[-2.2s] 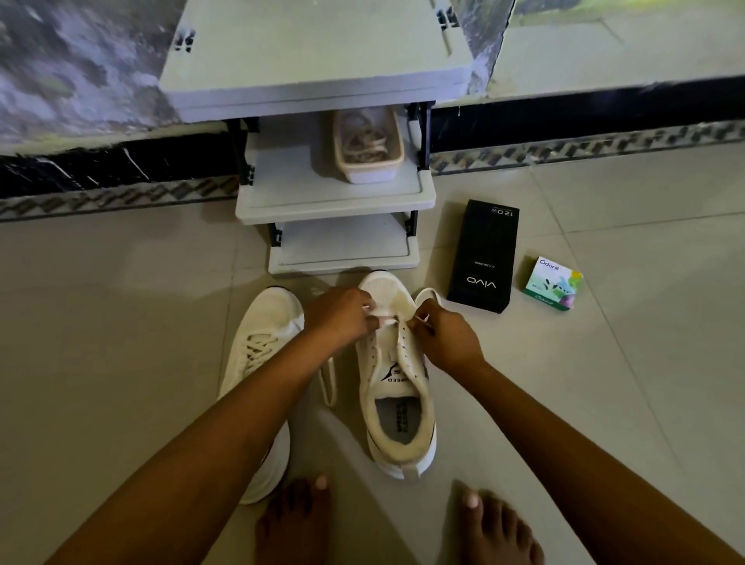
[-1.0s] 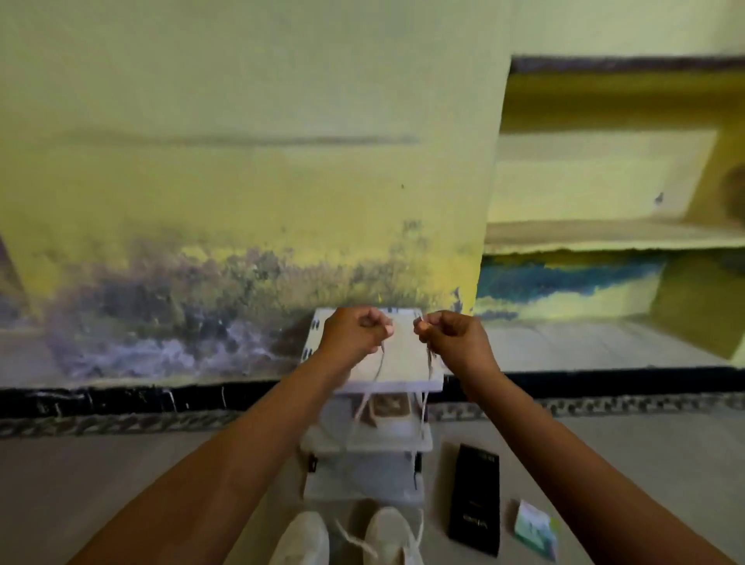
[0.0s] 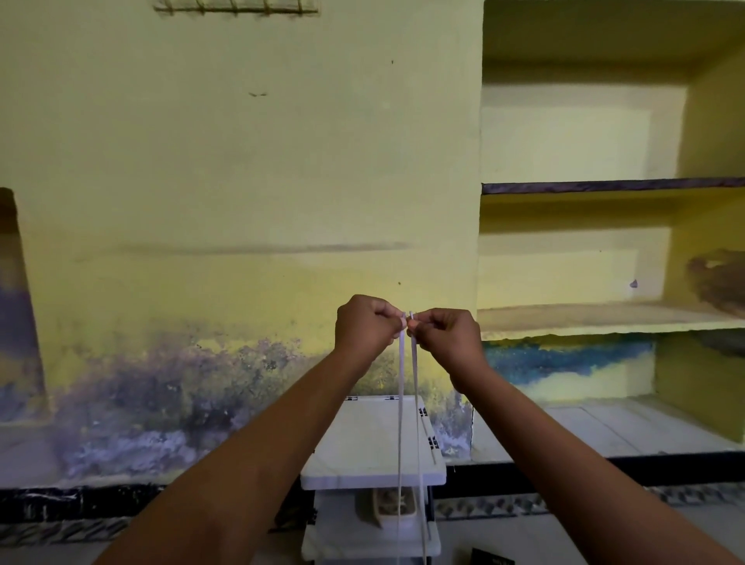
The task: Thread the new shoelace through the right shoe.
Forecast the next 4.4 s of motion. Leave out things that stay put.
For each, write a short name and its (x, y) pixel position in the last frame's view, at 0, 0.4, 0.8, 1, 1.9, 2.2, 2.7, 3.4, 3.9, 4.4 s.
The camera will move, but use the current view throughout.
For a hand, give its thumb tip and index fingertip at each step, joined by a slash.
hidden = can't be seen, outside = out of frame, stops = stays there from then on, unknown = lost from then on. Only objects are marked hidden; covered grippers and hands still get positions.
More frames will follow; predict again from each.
white shoelace: (409, 440) (406, 445) (391, 534) outside outside outside outside outside outside outside
left hand: (401, 322)/(406, 322) (398, 322)/(401, 323) (368, 385)/(372, 387) (358, 468)/(362, 471) outside outside outside outside outside outside
right hand: (409, 323)/(405, 326) (404, 324)/(401, 328) (403, 400)/(402, 408) (396, 493)/(393, 499) outside outside outside outside outside outside

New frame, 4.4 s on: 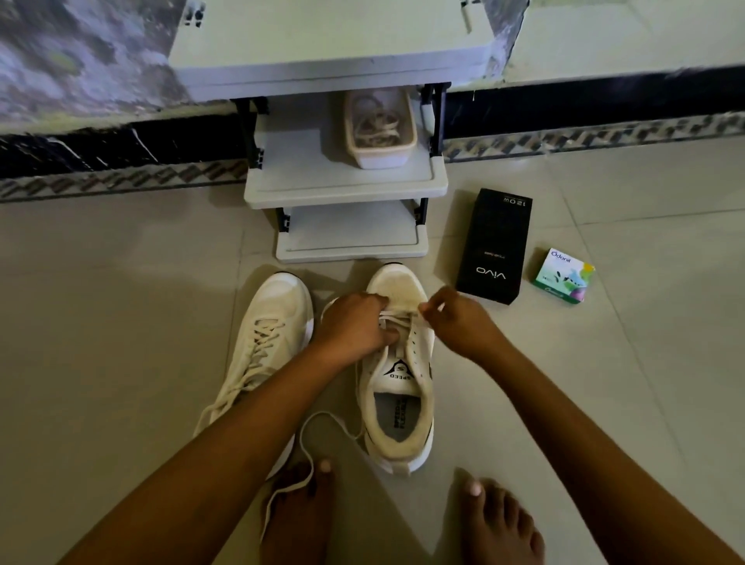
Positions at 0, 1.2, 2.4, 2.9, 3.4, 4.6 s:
white shoelace: (398, 317) (426, 296) (358, 322) (391, 293) (395, 291) (384, 316)
left hand: (399, 328)/(391, 293) (400, 329)/(390, 298) (374, 307)/(386, 313) (316, 303)/(326, 312) (359, 292)/(364, 290) (384, 334)/(382, 317)
right hand: (420, 303)/(427, 305) (451, 215)/(426, 232) (407, 322)/(403, 287) (449, 260)/(462, 280) (416, 280)/(412, 298) (394, 308)/(393, 310)

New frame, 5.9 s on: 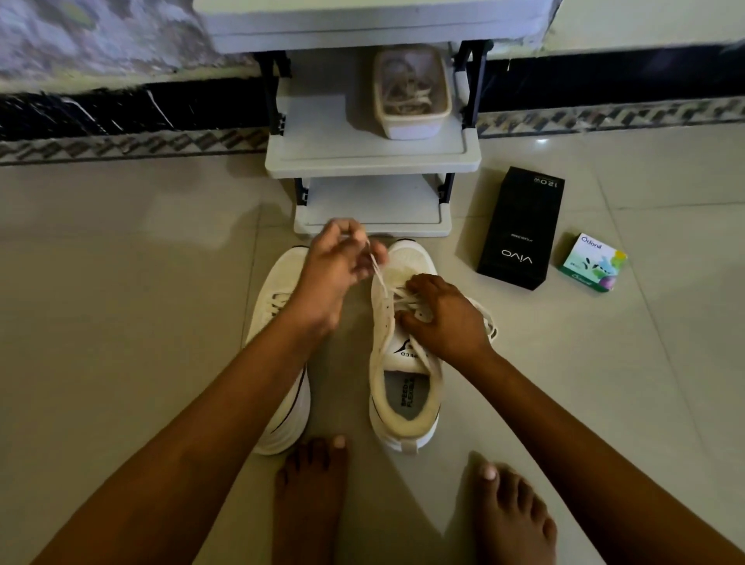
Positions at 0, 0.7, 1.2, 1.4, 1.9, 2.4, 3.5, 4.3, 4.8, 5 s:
white shoelace: (387, 289) (381, 284) (392, 285) (379, 273) (386, 270) (391, 289) (407, 293) (420, 306) (412, 302) (439, 300)
left hand: (359, 233)/(367, 234) (357, 230)/(366, 236) (396, 285)/(389, 284) (378, 227)/(384, 228) (392, 270)/(397, 273) (395, 294)/(389, 293) (389, 282)/(401, 282) (422, 302)/(422, 296) (406, 317)/(397, 272) (408, 327)/(394, 277)
right hand: (397, 309)/(408, 275) (398, 309)/(409, 274) (397, 311)/(408, 276) (396, 311)/(408, 275) (395, 318)/(409, 276) (395, 318)/(408, 278) (427, 303)/(428, 314) (436, 309)/(425, 310) (442, 299)/(439, 298) (490, 232)/(489, 234)

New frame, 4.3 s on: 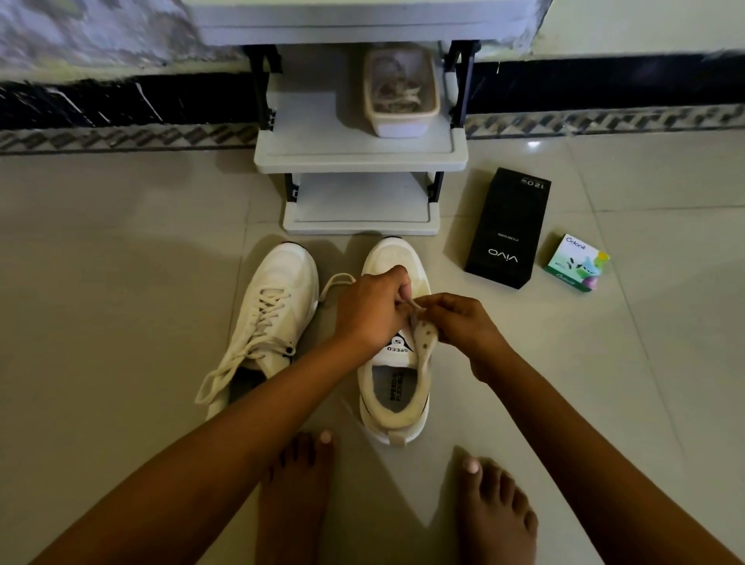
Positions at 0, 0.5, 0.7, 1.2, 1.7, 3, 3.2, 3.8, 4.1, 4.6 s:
white shoelace: (407, 303) (400, 298) (424, 296) (402, 303) (404, 302) (430, 308) (438, 345) (440, 329) (434, 316) (430, 308)
left hand: (409, 298)/(409, 292) (392, 313)/(385, 268) (395, 324)/(382, 274) (395, 324)/(382, 273) (397, 323)/(381, 274) (405, 316)/(385, 279) (405, 314)/(384, 277) (401, 314)/(389, 275) (436, 267)/(437, 279) (351, 278)/(359, 282)
right hand: (423, 306)/(412, 306) (429, 296)/(426, 295) (476, 229)/(474, 231) (417, 304)/(419, 303) (414, 306)/(422, 306) (434, 288)/(435, 300) (435, 300)/(444, 306) (457, 211)/(436, 200) (450, 184)/(428, 180) (459, 271)/(474, 260)

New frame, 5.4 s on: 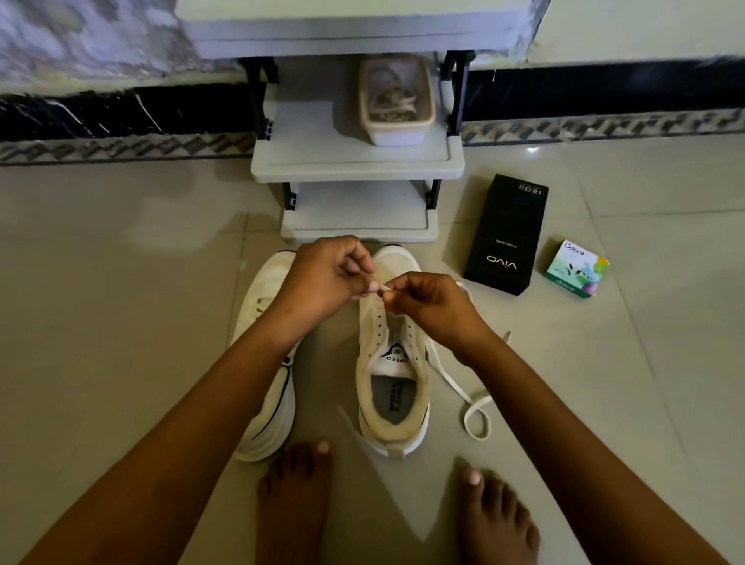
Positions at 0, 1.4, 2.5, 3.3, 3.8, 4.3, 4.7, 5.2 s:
white shoelace: (425, 338) (399, 305) (385, 305) (389, 304) (379, 306) (390, 309) (388, 307) (383, 303)
left hand: (378, 285)/(376, 272) (361, 313)/(374, 307) (338, 229)/(348, 234) (371, 274)/(371, 275) (362, 241)/(368, 242) (379, 302)/(375, 310) (374, 295)/(372, 285) (373, 288)/(378, 289)
right hand: (384, 293)/(376, 293) (391, 314)/(386, 316) (386, 317)/(404, 285) (381, 325)/(400, 285) (383, 325)/(401, 285) (386, 330)/(403, 288) (382, 330)/(403, 286) (386, 328)/(405, 281)

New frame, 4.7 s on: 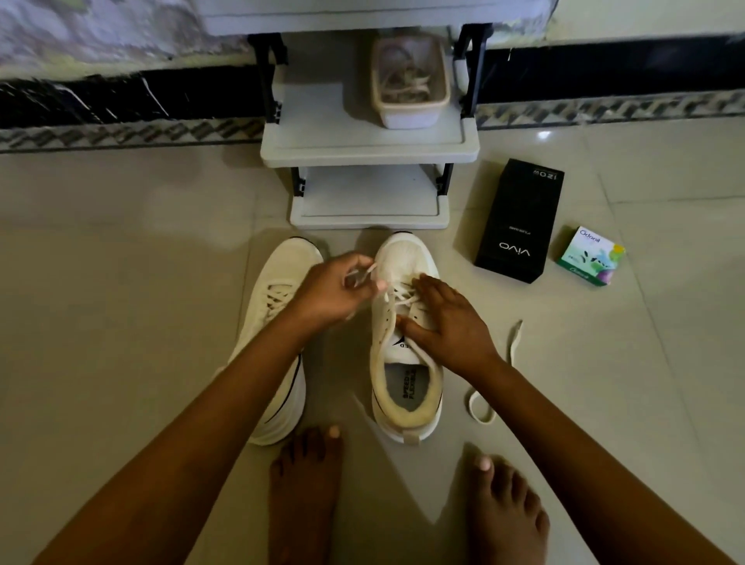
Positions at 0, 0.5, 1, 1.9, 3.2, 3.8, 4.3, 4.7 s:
white shoelace: (399, 294) (394, 289) (384, 294) (429, 335) (420, 316) (406, 308) (428, 313) (429, 319)
white sneaker, partly laced: (406, 337) (401, 333) (390, 336) stops
left hand: (386, 282)/(383, 272) (384, 275)/(389, 275) (359, 263)/(372, 261) (402, 301)/(401, 293) (396, 337)/(382, 276) (398, 334)/(382, 275) (398, 337)/(381, 275) (402, 336)/(387, 280)
right hand: (393, 316)/(414, 273) (398, 315)/(417, 268) (379, 329)/(404, 292) (418, 308)/(413, 293) (414, 267)/(405, 280) (406, 300)/(410, 294) (426, 265)/(432, 272) (424, 289)/(414, 293)

